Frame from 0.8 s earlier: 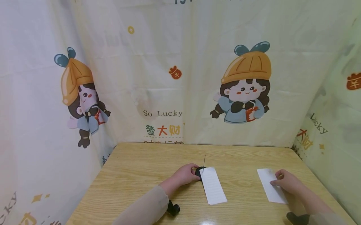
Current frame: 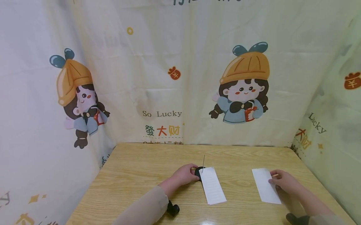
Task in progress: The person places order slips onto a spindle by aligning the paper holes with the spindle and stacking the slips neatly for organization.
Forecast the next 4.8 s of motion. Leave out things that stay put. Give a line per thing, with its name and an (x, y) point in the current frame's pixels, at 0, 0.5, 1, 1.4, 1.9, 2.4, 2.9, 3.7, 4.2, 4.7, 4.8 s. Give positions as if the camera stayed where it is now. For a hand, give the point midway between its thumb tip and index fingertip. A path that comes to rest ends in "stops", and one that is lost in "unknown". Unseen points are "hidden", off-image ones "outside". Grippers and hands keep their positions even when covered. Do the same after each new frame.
white paper order slip: (266, 186) (261, 182) (249, 177) (237, 174) (222, 171) (219, 170) (216, 169) (214, 169) stops
left hand: (199, 175) (199, 175) (199, 176) (199, 175) (199, 176) (199, 172) (200, 159) (206, 155) stops
right hand: (271, 180) (266, 174) (254, 169) (241, 167) (228, 163) (225, 162) (222, 161) (219, 160) stops

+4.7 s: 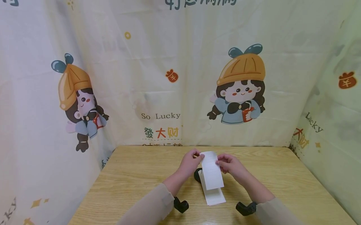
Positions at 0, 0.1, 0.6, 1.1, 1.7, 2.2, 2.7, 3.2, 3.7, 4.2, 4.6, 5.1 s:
white paper order slip: (212, 170) (212, 170) (211, 170) (211, 170) (211, 170) (211, 171) (213, 173) (212, 176) (211, 180) (211, 184) stops
left hand: (204, 157) (204, 157) (203, 156) (203, 157) (202, 157) (202, 157) (202, 160) (201, 163) (201, 167) (200, 171) (200, 173) (199, 175)
right hand: (217, 162) (217, 163) (217, 163) (216, 164) (216, 165) (216, 166) (216, 167) (216, 171) (215, 176) (216, 180) (217, 182) (217, 184)

